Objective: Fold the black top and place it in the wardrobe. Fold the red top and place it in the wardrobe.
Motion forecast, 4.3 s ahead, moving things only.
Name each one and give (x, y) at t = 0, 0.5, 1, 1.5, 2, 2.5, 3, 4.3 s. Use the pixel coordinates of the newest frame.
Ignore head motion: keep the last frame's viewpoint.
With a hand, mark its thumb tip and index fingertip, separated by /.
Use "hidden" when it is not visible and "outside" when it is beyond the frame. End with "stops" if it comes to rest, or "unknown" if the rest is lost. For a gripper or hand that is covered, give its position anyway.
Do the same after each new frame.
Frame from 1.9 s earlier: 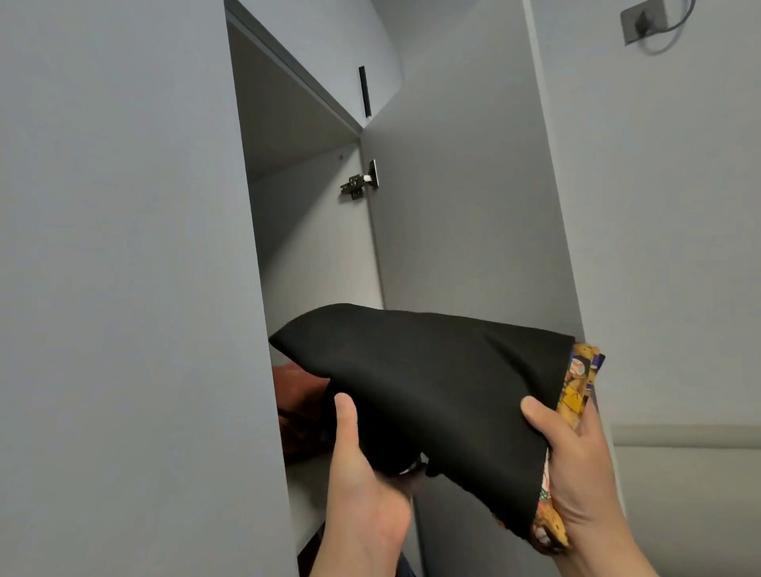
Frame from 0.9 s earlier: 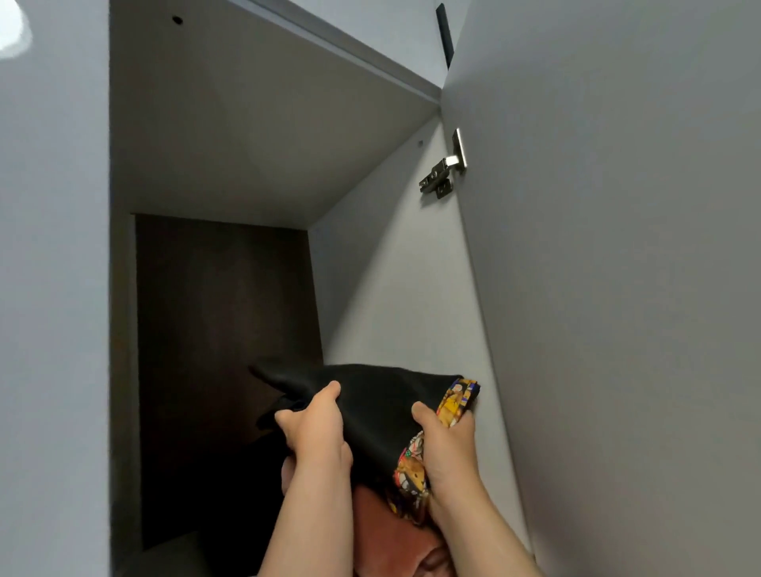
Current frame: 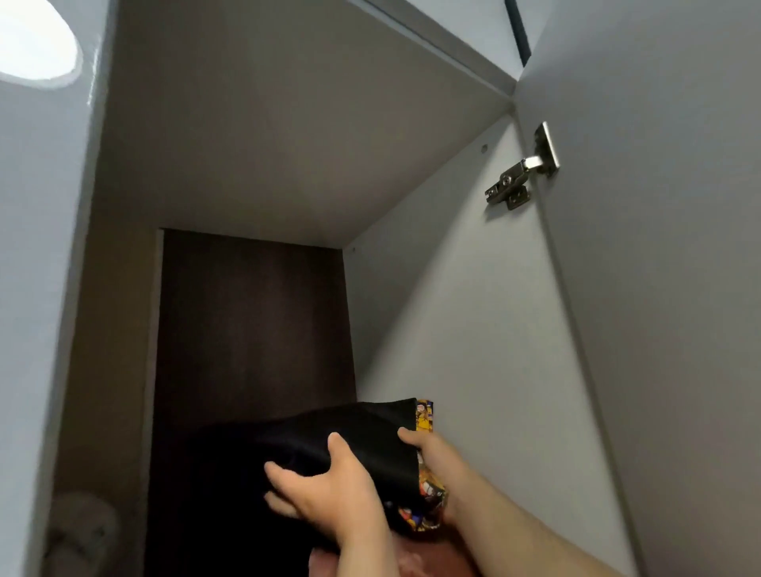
black top with colorful patterned trim: (363, 446) (365, 467) (336, 471) (304, 487) (298, 517) (298, 517) hidden hidden
left hand: (338, 434)/(275, 459) (336, 455)/(287, 426) (326, 483)/(294, 472) (331, 502)/(295, 484) (410, 486)/(391, 458) outside/(490, 522) unknown
right hand: (392, 439)/(388, 444) (383, 465)/(379, 451) (370, 456)/(372, 428) (367, 470)/(369, 453) (486, 466)/(479, 436) outside/(578, 489) unknown

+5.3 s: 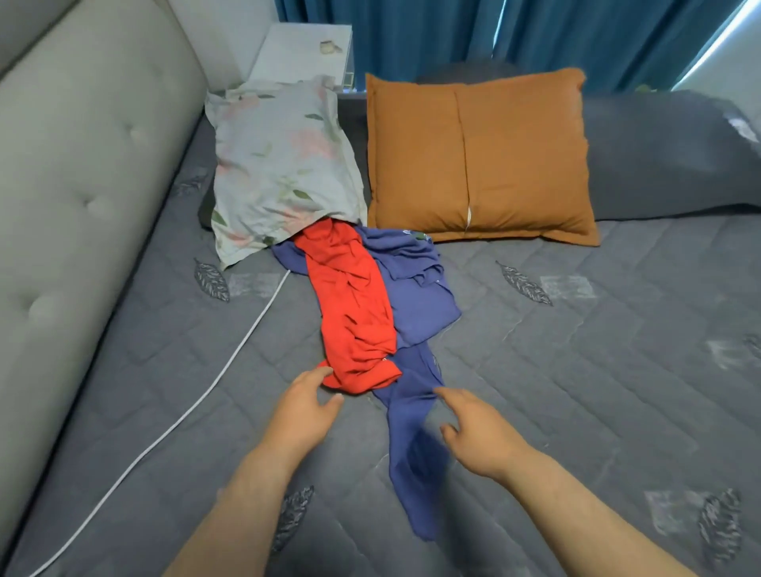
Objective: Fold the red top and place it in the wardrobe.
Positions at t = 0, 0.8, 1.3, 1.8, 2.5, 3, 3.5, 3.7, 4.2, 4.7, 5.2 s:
red polo shirt: (351, 303) (348, 307) (482, 298) hidden outside outside outside outside outside outside outside
left hand: (337, 401)/(330, 371) (344, 384)/(343, 382) (287, 77)/(351, 21) unknown
right hand: (444, 423)/(436, 385) (380, 360)/(372, 355) (708, 173)/(657, 120) unknown

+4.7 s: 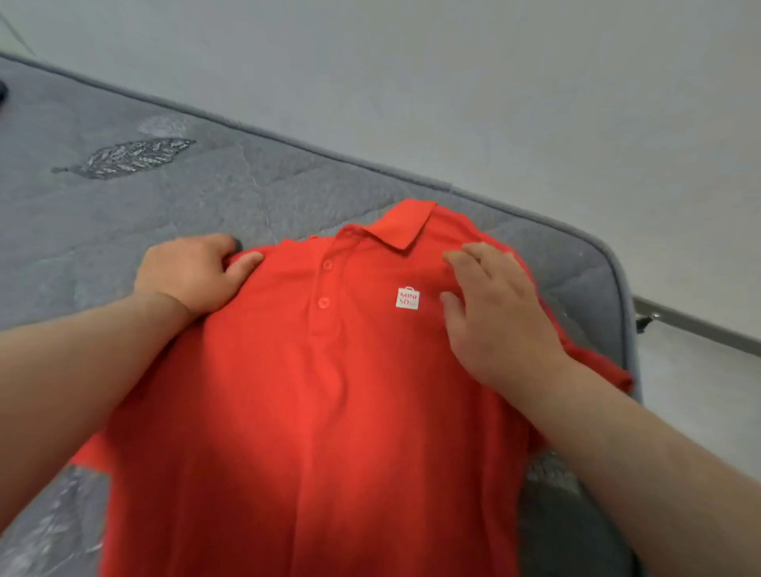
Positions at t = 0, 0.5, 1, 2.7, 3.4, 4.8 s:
red polo shirt: (339, 416) outside outside outside (337, 485) (344, 413)
left hand: (260, 251)/(233, 251) outside outside outside outside (223, 290)/(228, 270)
right hand: (447, 294)/(449, 259) outside outside outside (202, 553)/(226, 438) (453, 286)/(461, 290)

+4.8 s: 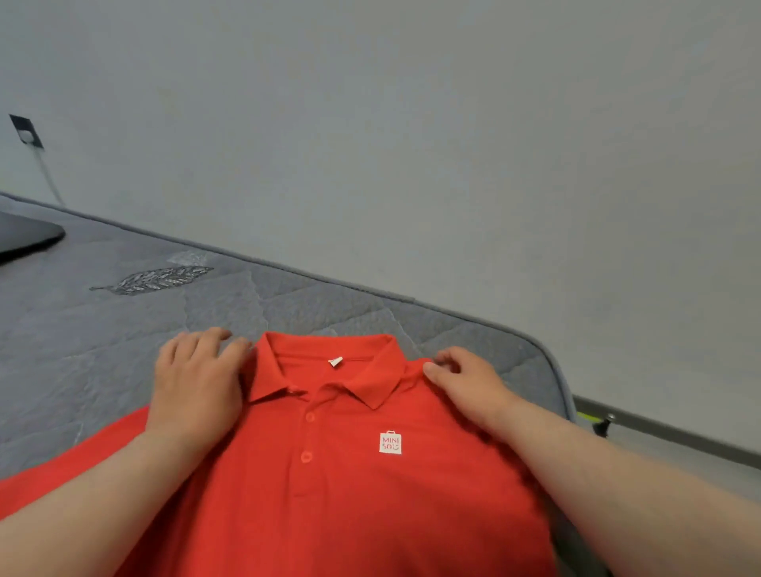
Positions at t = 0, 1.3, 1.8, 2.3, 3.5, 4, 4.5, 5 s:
red polo shirt: (333, 494) (339, 519) (338, 564) (286, 548) outside outside hidden hidden
left hand: (234, 373)/(239, 358) (523, 489)/(486, 398) outside outside outside unknown
right hand: (424, 369)/(431, 373) (575, 494)/(563, 455) outside/(228, 552) outside/(170, 539) outside unknown

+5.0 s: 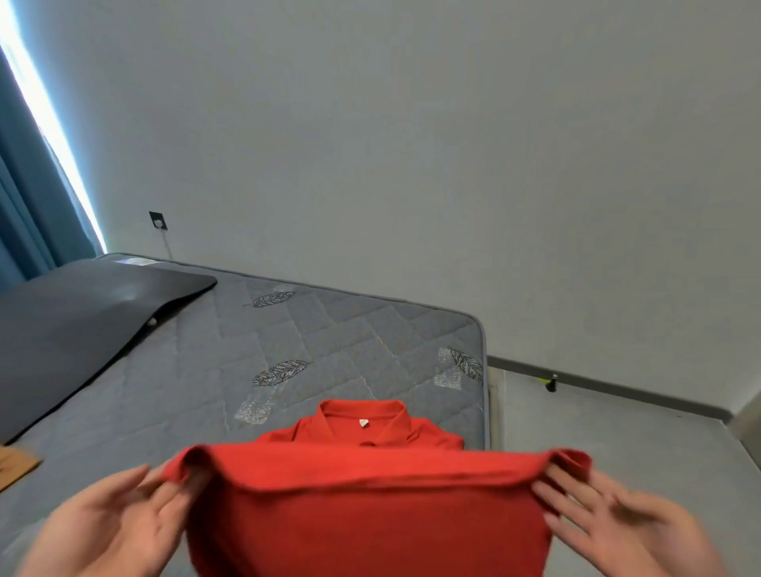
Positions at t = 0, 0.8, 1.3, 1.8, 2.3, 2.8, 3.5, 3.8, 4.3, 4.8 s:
red polo shirt: (371, 506) (360, 479) (361, 482) (353, 404) (365, 350) (378, 356) (342, 430) (344, 433) (399, 443) (407, 431)
left hand: (172, 449)/(231, 431) (286, 551)/(246, 536) (243, 563)/(241, 543) (221, 321)/(219, 330) (366, 274)/(358, 308) (356, 314)/(342, 303) (377, 385)/(366, 382) (420, 407)/(415, 396) (412, 446)/(387, 418) (364, 382)/(403, 395)
right hand: (605, 476)/(560, 444) (458, 546)/(474, 532) (473, 559)/(471, 549) (505, 341)/(500, 338) (366, 287)/(373, 308) (395, 300)/(375, 287) (399, 470)/(386, 453) (435, 450)/(436, 455) (454, 462)/(456, 424) (411, 412)/(422, 367)

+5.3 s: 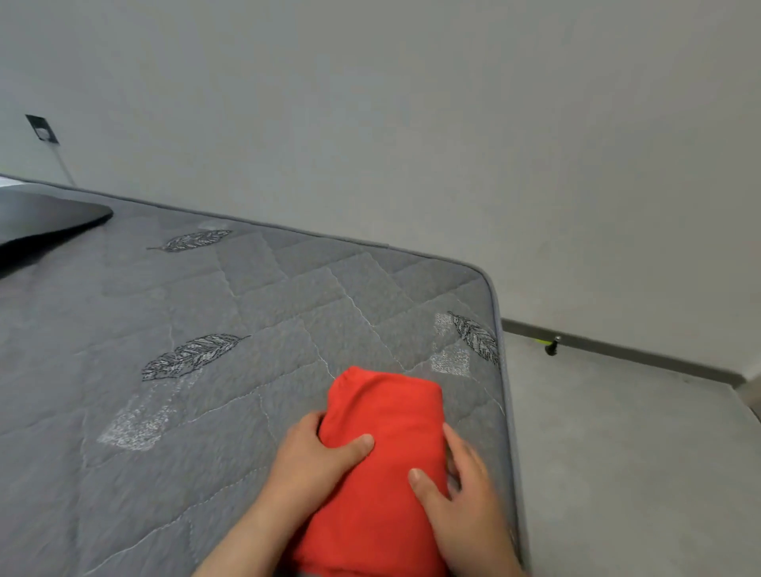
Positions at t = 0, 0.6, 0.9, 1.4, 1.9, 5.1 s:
red polo shirt: (380, 473) (373, 458) (341, 411) (335, 407) (343, 401) hidden
left hand: (372, 436)/(343, 412) (353, 428)/(345, 417) (309, 381)/(271, 340) (306, 398)/(289, 372) (308, 399)/(286, 371) unknown
right hand: (400, 472)/(435, 419) (397, 422)/(404, 403) (367, 381)/(366, 340) (366, 392)/(367, 353) (359, 400)/(358, 365) unknown

